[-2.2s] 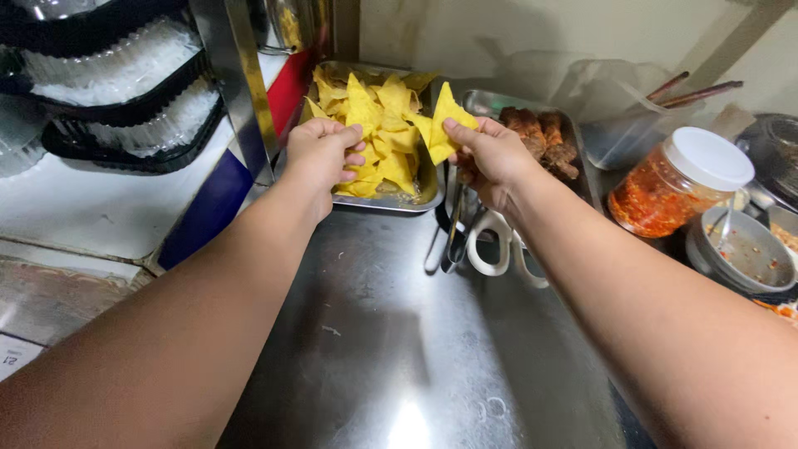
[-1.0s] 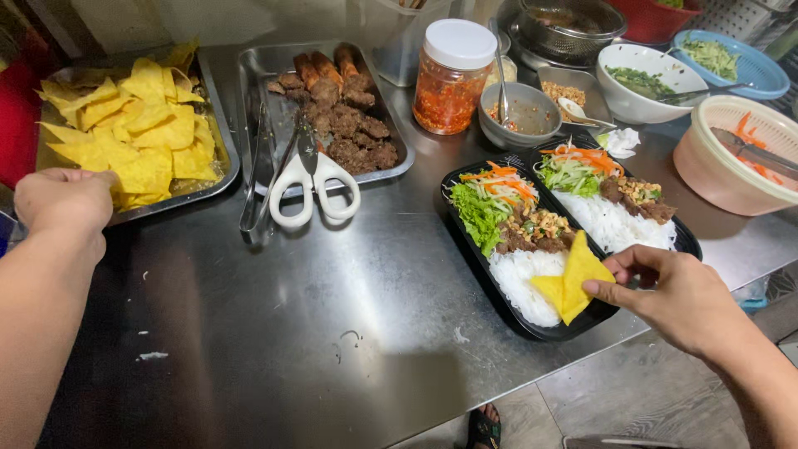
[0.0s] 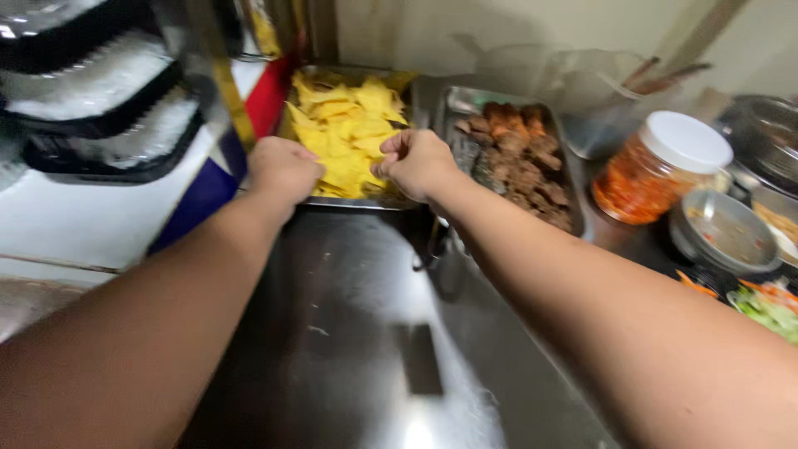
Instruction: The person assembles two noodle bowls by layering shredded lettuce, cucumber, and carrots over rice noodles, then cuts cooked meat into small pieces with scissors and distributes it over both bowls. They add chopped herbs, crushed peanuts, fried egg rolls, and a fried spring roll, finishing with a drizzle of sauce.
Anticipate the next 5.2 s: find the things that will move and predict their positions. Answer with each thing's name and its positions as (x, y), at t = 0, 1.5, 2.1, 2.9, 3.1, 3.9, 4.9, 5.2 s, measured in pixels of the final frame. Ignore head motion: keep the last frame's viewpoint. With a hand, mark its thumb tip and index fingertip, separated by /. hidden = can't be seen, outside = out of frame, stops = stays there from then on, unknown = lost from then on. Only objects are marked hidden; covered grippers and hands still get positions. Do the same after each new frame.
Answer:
second pair of yellow fried triangle chips: (314, 137) outside outside outside stops
left hand: (317, 168)/(312, 163) (762, 333)/(737, 321) (749, 429)/(759, 417) (732, 369)/(745, 342) (658, 297)/(661, 280) (545, 319)/(544, 304) (511, 299)/(498, 294) (491, 310)/(483, 296)
right hand: (382, 165)/(389, 154) outside outside outside outside (688, 327)/(696, 321) outside (756, 382)/(738, 370)

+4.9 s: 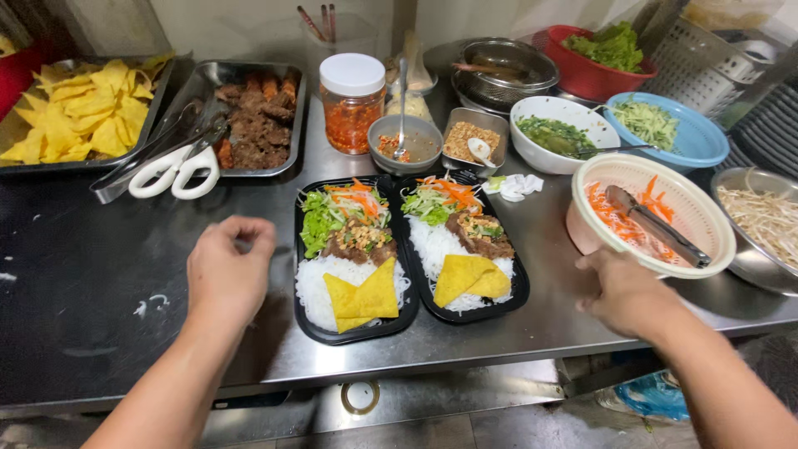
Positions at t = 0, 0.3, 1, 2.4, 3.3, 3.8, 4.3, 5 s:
wooden chopsticks: (484, 70) (484, 70) (484, 70) (496, 74) (515, 54) (553, 47) (483, 111) (430, 149)
fried spring roll piece: hidden hidden hidden hidden hidden (483, 50) (353, 113) (290, 161)
left hand: (271, 233)/(266, 233) (284, 253)/(283, 244) (258, 220)/(259, 215) (211, 244)/(200, 254) (239, 230)/(236, 247) (233, 233)/(227, 251) (242, 239)/(244, 256) (300, 183)/(298, 191)
right hand: (571, 274)/(588, 264) (535, 275)/(529, 270) (527, 171)/(538, 148) (497, 61)/(506, 56) (532, 27)/(536, 33) (595, 30)/(576, 40) (532, 84)/(518, 102) (484, 115)/(469, 139)

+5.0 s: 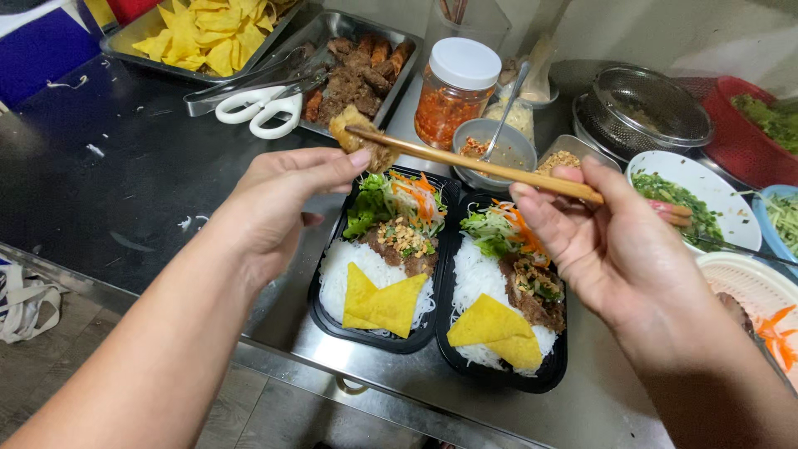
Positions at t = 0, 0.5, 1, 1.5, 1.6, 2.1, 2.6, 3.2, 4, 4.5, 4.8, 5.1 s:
wooden chopsticks: (517, 176) (581, 168) (599, 176) (636, 152) (667, 141) (678, 96) (702, 110) (651, 169) (630, 197) (645, 194) (675, 154) (732, 112)
fried spring roll piece: (362, 137) (354, 206) (358, 239) stops
fried spring roll piece: hidden hidden hidden hidden hidden hidden (616, 98) (500, 192) (479, 254) (477, 245) stops
left hand: (364, 162)/(361, 169) (339, 228)/(327, 204) (340, 258)/(334, 233) (328, 259)/(335, 231) (326, 256)/(332, 228) (328, 219)/(324, 187) (334, 194)/(327, 171) (343, 204)/(341, 184) (327, 198)/(326, 178) (325, 198)/(322, 180) (317, 202)/(315, 186) (313, 202)/(309, 188)
right hand: (596, 159)/(567, 180) (648, 146)/(615, 166) (651, 158)/(626, 171) (715, 146)/(690, 159) (747, 141)/(722, 154) (732, 70)/(713, 81) (750, 98)/(725, 108) (773, 116)/(736, 144) (593, 177)/(594, 200) (607, 177)/(610, 195) (776, 89)/(739, 119) outside/(797, 118)

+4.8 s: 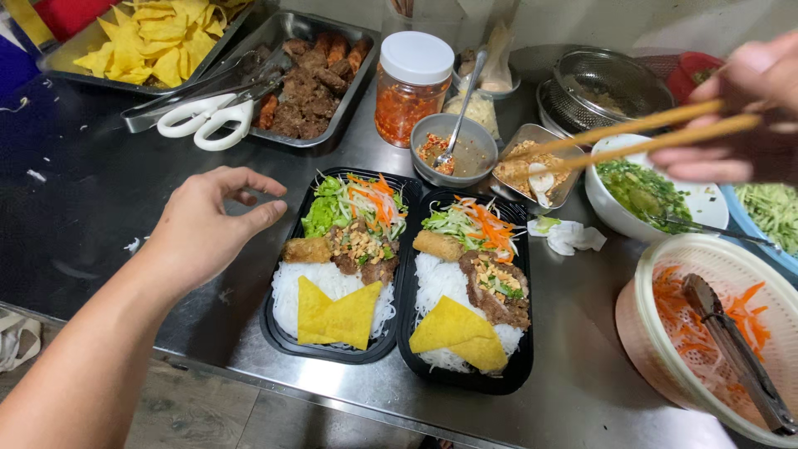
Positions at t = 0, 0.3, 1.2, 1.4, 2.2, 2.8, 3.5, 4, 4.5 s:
wooden chopsticks: (642, 135) (698, 87) (606, 95) hidden hidden hidden hidden (626, 125) (654, 109)
left hand: (281, 210)/(279, 194) (278, 210)/(274, 196) (229, 206)/(234, 215) (229, 191)/(229, 179) outside outside (423, 273)/(440, 275) (419, 248)/(431, 245) (473, 217)/(484, 220)
right hand: (735, 61)/(702, 94) outside/(762, 88) (623, 88)/(623, 57) (596, 45)/(612, 8) unknown

